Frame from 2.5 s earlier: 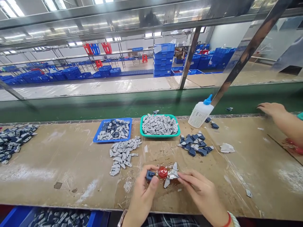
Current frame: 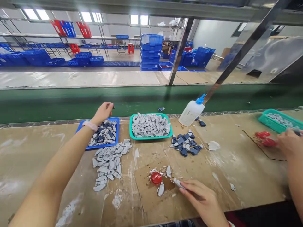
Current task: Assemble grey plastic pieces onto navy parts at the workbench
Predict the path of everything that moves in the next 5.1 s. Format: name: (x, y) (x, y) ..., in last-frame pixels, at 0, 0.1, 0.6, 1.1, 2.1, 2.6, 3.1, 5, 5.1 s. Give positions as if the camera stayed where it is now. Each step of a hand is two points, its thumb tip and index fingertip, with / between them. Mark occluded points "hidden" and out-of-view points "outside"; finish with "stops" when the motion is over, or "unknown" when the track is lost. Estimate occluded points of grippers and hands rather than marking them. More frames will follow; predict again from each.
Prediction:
navy plastic part: (112, 107) (105, 115) (130, 210) (158, 200) hidden hidden hidden hidden hidden
grey plastic piece: (178, 183) (176, 183) (177, 183) (164, 196) hidden hidden hidden hidden hidden
navy plastic part: (161, 109) (161, 109) (161, 109) (161, 109) (161, 109) (132, 111) hidden hidden hidden
left hand: (114, 104)/(114, 109) (101, 110)/(105, 118) (125, 190)/(132, 188) (169, 200)/(169, 193) (21, 195)/(26, 189) (138, 111)/(138, 109) unknown
right hand: (185, 186)/(178, 183) (184, 188)/(177, 186) (182, 188)/(177, 184) (173, 207)/(166, 208) (117, 185)/(114, 182) unknown

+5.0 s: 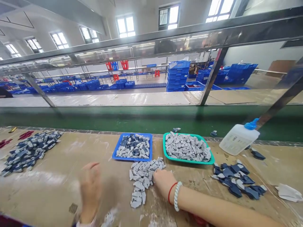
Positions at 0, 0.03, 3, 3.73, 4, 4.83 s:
navy plastic part: (214, 133) (214, 133) (214, 133) (169, 125) (155, 120) outside
grey plastic piece: hidden hidden hidden hidden (175, 170) (218, 222)
left hand: (115, 153)/(115, 149) (115, 153)/(115, 149) (84, 185)/(87, 182) (173, 125)/(172, 123) (155, 125)/(153, 123) outside
right hand: (158, 181)/(155, 181) (160, 179)/(155, 181) (151, 186)/(155, 179) (154, 174)/(150, 171) (175, 172)/(171, 173) outside/(218, 226)

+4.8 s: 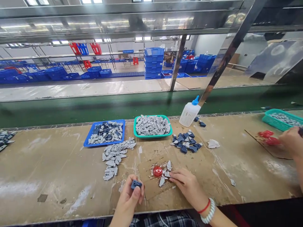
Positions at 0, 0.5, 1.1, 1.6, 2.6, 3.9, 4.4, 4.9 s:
navy plastic part: (136, 185) (150, 174) outside hidden hidden hidden hidden hidden
grey plastic piece: (167, 174) (164, 169) outside hidden hidden hidden hidden hidden
navy plastic part: hidden hidden (177, 109) (177, 109) (177, 109) (177, 109) (177, 109) (149, 109)
left hand: (138, 184)/(138, 185) (160, 176)/(158, 173) (78, 211)/(84, 213) unknown
right hand: (171, 178)/(167, 177) (170, 171)/(165, 169) (141, 160)/(137, 161) (134, 154)/(135, 153) (173, 178)/(169, 178) (129, 154)/(130, 151) (133, 150)/(130, 147) (174, 157)/(175, 155)

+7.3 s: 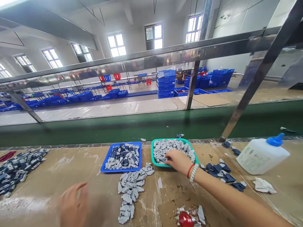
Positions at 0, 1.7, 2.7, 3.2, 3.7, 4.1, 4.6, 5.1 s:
navy plastic part: (180, 136) (158, 124) outside hidden hidden hidden hidden hidden
grey plastic piece: hidden (208, 226) outside hidden hidden hidden hidden hidden
navy plastic part: hidden hidden hidden hidden hidden hidden (214, 168) (174, 184)
grey plastic piece: hidden hidden hidden hidden hidden (194, 190) (238, 221) outside
left hand: (90, 182)/(93, 181) (164, 125)/(161, 123) outside unknown
right hand: (167, 161)/(166, 160) outside outside (161, 183)/(156, 181) unknown

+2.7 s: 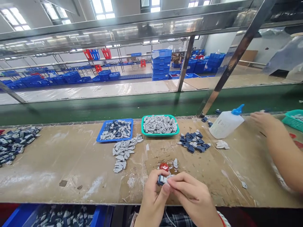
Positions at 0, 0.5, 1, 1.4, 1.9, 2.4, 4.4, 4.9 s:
navy plastic part: hidden hidden hidden hidden (188, 135) (154, 142) hidden hidden
grey plastic piece: hidden hidden hidden (169, 147) (197, 165) (182, 170) hidden hidden
right hand: (171, 188)/(165, 187) (145, 146)/(142, 145) unknown

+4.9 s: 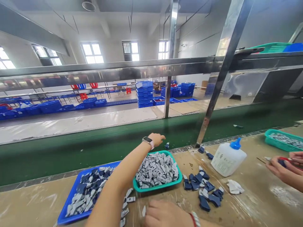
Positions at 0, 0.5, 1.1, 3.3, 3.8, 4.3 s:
navy plastic part: (167, 146) (164, 142) outside hidden hidden hidden
grey plastic piece: (144, 211) outside outside hidden hidden hidden
navy plastic part: hidden hidden hidden (176, 145) (165, 143) outside
left hand: (167, 136)/(164, 134) (170, 137)/(167, 136) outside (179, 145)/(177, 142) (168, 146)/(165, 145) outside
right hand: (146, 220)/(147, 221) outside outside (296, 134)/outside outside unknown

